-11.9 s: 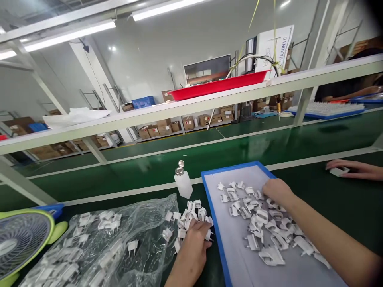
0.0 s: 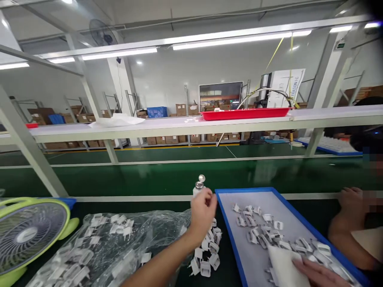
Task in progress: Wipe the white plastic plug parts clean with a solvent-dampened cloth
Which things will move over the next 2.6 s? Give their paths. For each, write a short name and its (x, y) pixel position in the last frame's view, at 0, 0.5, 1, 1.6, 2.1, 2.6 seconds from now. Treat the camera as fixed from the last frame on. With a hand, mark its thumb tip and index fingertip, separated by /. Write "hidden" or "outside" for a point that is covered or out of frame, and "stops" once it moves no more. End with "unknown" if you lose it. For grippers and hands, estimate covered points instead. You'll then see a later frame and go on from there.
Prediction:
white solvent bottle with metal flip cap: (199, 191) (201, 197) (200, 183) (204, 176) (204, 175) (203, 179)
left hand: (212, 196)/(215, 200) (204, 198)/(202, 194) (207, 190)/(209, 180) (208, 183)/(213, 172) (204, 185)/(214, 173) (201, 188)/(211, 176)

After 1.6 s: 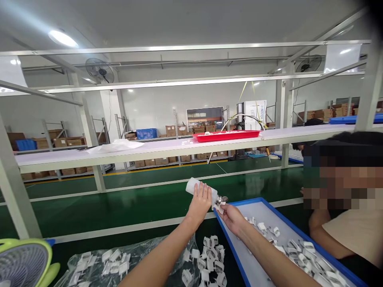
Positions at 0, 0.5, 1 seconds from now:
left hand: (207, 198)/(210, 187) (204, 200)/(211, 188) (201, 204)/(209, 191)

